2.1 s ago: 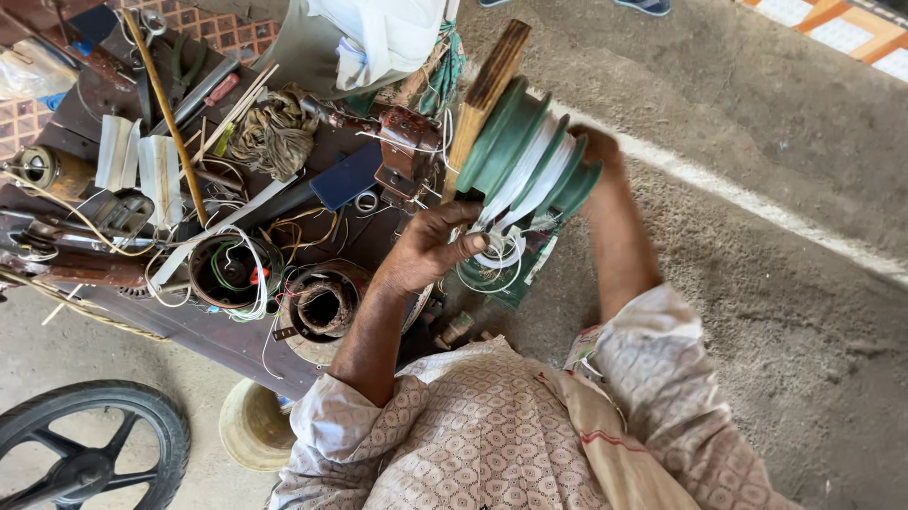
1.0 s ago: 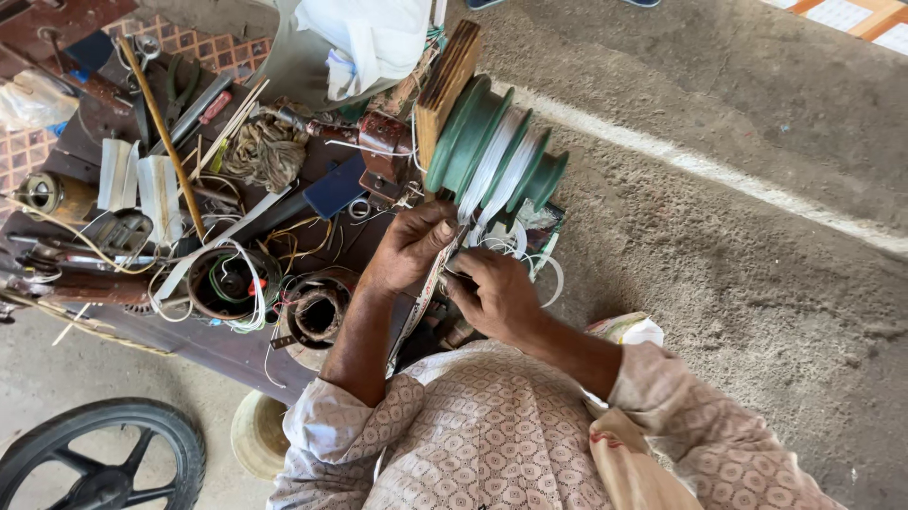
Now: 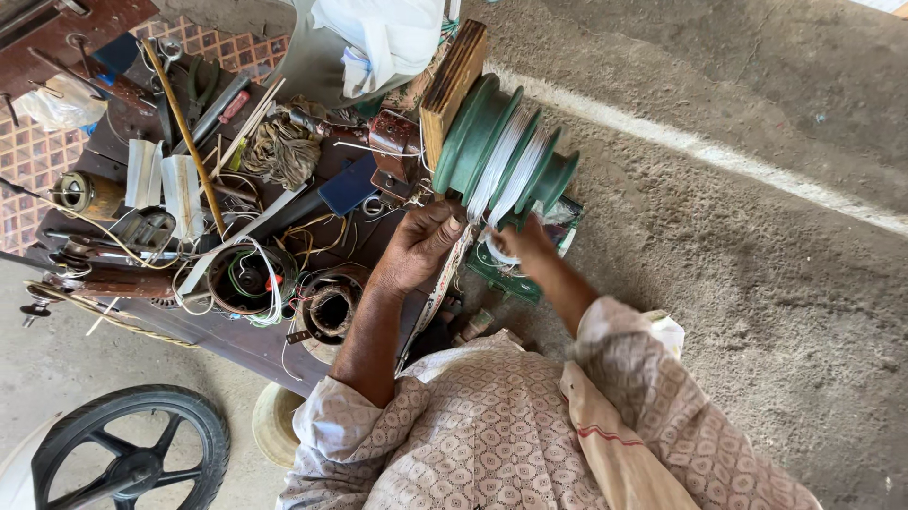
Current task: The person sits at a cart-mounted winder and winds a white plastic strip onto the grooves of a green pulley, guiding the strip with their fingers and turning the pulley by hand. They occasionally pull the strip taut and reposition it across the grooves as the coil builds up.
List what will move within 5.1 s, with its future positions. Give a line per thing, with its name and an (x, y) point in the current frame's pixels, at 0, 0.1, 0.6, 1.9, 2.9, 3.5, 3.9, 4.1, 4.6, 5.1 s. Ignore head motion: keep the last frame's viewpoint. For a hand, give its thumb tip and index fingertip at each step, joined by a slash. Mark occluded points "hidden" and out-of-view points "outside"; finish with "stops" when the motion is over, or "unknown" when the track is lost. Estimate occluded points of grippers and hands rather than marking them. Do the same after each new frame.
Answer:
white plastic strip: (494, 167) (490, 175) (488, 184) (506, 158) (490, 205) (520, 144) (518, 164) stops
left hand: (459, 220)/(471, 225) (455, 219)/(466, 226) (446, 215)/(463, 225) (437, 211)/(467, 209) (455, 214)/(483, 207) (467, 213)/(479, 238) (448, 215)/(479, 210) (430, 213)/(465, 205) stops
right hand: (489, 216)/(485, 217) (462, 250)/(464, 258) (510, 155)/(552, 149) (562, 59)/(599, 69) (487, 181)/(538, 165) (545, 71)/(562, 89) (476, 206)/(480, 221) (438, 262)/(442, 269) (549, 33)/(586, 27) (496, 121)/(502, 126)

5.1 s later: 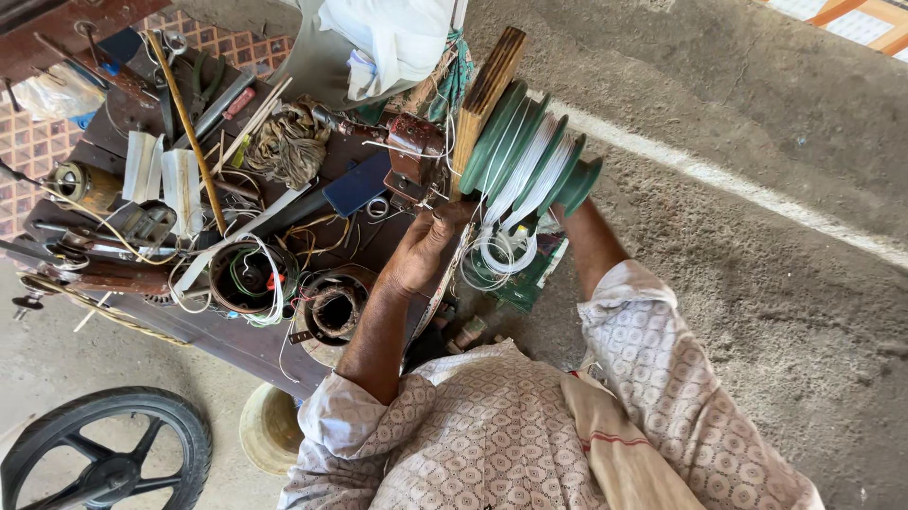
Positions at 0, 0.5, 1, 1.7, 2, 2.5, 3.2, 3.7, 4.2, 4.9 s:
white plastic strip: (519, 173) (502, 167) (491, 170) (513, 124) (525, 165) (525, 171) (527, 157) (519, 161) (520, 160) (520, 149)
left hand: (442, 220)/(477, 206) (429, 214)/(459, 202) (416, 242)/(432, 238) (530, 301)/(544, 285) (529, 312)/(535, 294) (508, 338)/(508, 322) (513, 306)/(513, 292) (538, 294)/(526, 251) (563, 317)/(563, 277) (584, 349)/(585, 340)
right hand: (504, 128)/(510, 133) (538, 146)/(534, 142) (472, 230)/(470, 232) (481, 198)/(511, 193) (559, 65)/(575, 70) (453, 241)/(454, 250) (472, 263)/(475, 256) (419, 411)/(417, 375) (437, 356)/(438, 320) (542, 80)/(549, 80)

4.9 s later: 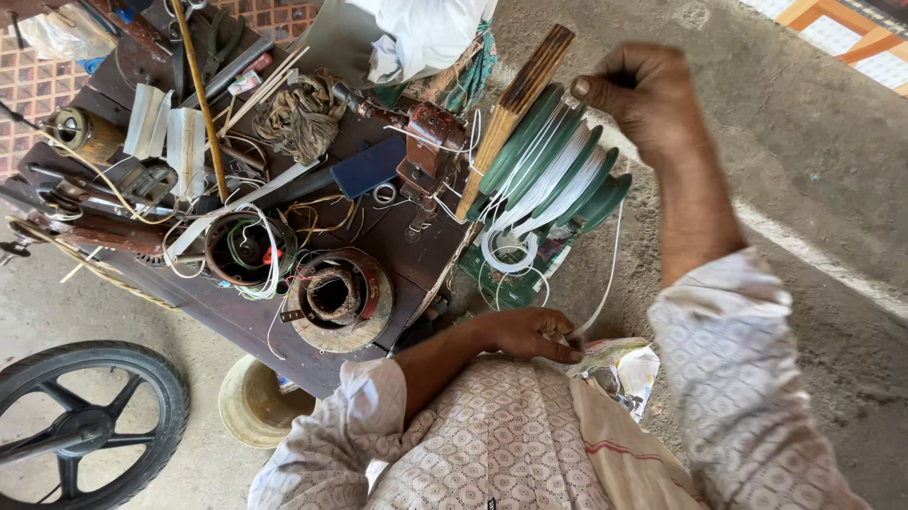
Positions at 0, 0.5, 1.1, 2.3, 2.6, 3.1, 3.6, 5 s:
white plastic strip: (539, 153) (535, 158) (530, 157) (527, 154) stops
left hand: (576, 363)/(577, 353) (536, 348)/(522, 343) (602, 337)/(599, 323) (580, 311)/(572, 298) (529, 316)/(522, 305) (608, 327)/(605, 311) (465, 302)/(465, 298) (620, 298)/(623, 289)
right hand: (571, 86)/(579, 86) (479, 220)/(478, 242) (586, 68)/(616, 58) (550, 116)/(569, 127) (454, 247)/(459, 255) (582, 63)/(614, 59) (431, 274)/(440, 277) (575, 76)/(610, 68)

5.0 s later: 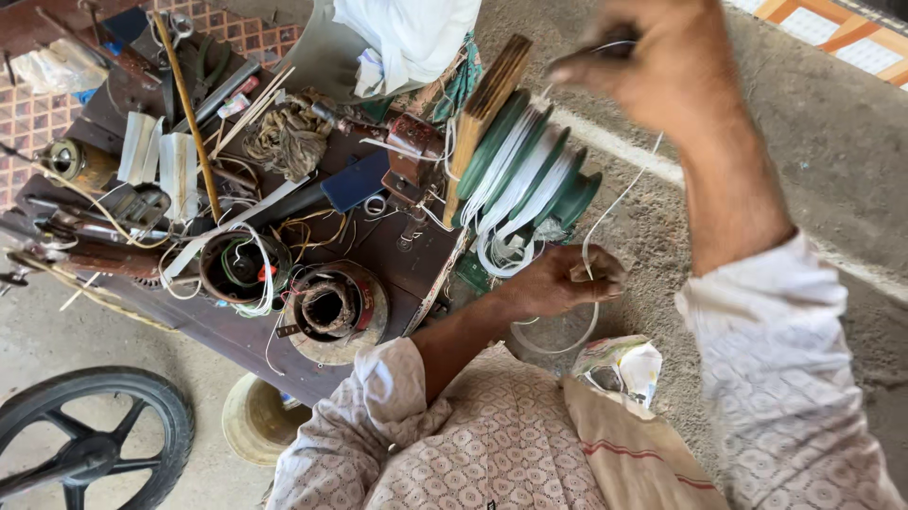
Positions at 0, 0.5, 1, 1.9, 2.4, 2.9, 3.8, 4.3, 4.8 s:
white plastic strip: (502, 159) (504, 161) (502, 158) (488, 174) (508, 160) (498, 166) (482, 203) (511, 167) (503, 162)
left hand: (611, 296)/(613, 286) (522, 339)/(518, 326) (592, 295)/(590, 294) (600, 293)/(598, 285) (500, 319)/(499, 317) (600, 289)/(598, 279) (613, 308)/(615, 289) (512, 318)/(507, 310) (571, 314)/(574, 303)
right hand: (547, 82)/(580, 72) (428, 278)/(434, 284) (543, 85)/(567, 83) (514, 127)/(547, 112) (469, 238)/(469, 243) (535, 99)/(564, 92) (488, 176)/(517, 167) (493, 211)/(508, 213) (420, 336)/(427, 335)

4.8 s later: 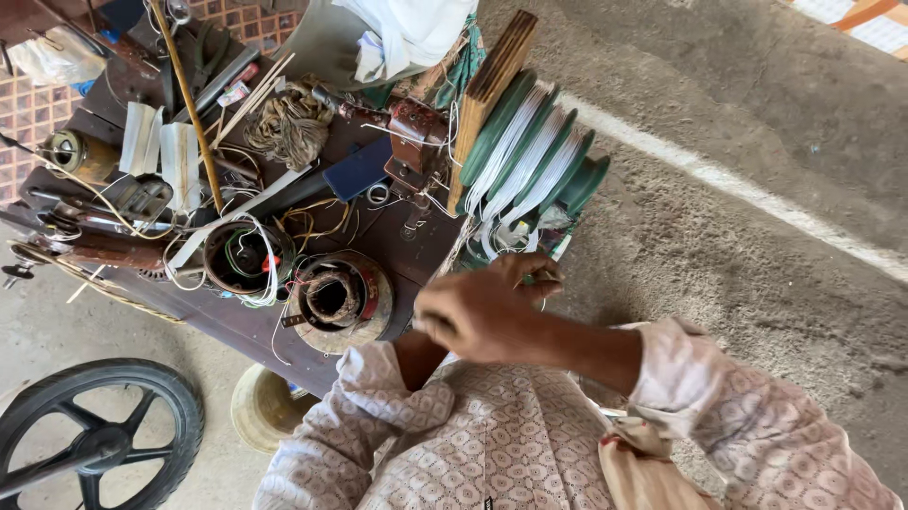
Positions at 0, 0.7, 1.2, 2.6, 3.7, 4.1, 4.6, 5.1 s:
white plastic strip: (508, 147) (494, 167) (493, 169) (505, 142) (521, 146) (517, 145) (525, 148) (515, 152)
left hand: (577, 301)/(580, 290) (475, 345)/(465, 326) (467, 348)/(457, 330) (510, 297)/(495, 276) (526, 316)/(512, 318) (558, 319)/(554, 310) (533, 310)/(526, 311) (574, 329)/(571, 316)
right hand: (426, 324)/(433, 323) (489, 241)/(497, 239) (417, 302)/(424, 298) (462, 219)/(461, 236) (491, 201)/(494, 213) (455, 264)/(477, 269) (517, 155)/(523, 168) (437, 295)/(453, 291)

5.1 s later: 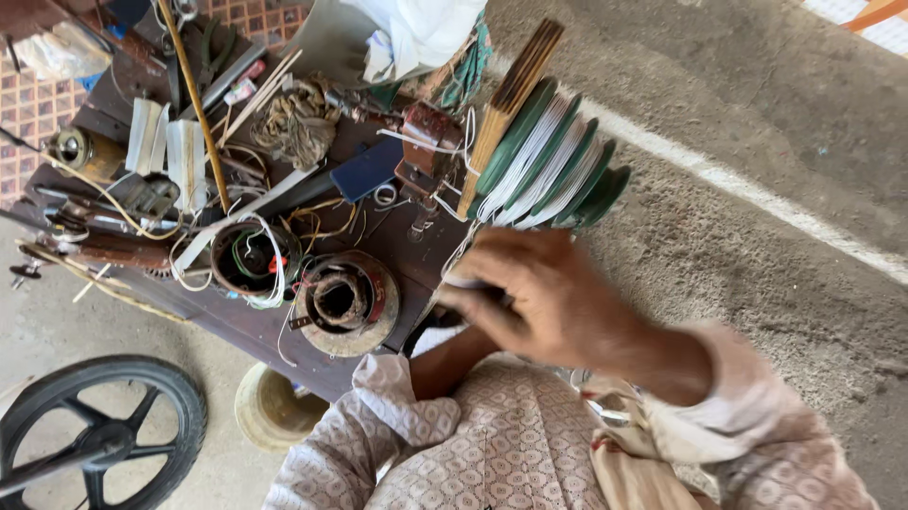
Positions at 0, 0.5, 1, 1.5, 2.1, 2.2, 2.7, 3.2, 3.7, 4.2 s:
left hand: (583, 333)/(580, 320) (525, 337)/(515, 326) (604, 326)/(613, 309) (530, 331)/(523, 317) (613, 335)/(618, 313) (611, 328)/(614, 302) (525, 323)/(520, 310) (586, 312)/(579, 293) (548, 319)/(538, 308) (593, 327)/(590, 302)
right hand: (450, 302)/(467, 299) (505, 201)/(513, 213) (516, 185)/(520, 191) (512, 189)/(515, 174) (565, 97)/(588, 94) (581, 49)/(598, 48) (437, 268)/(441, 277) (569, 69)/(585, 81) (435, 288)/(439, 296) (570, 77)/(586, 78)

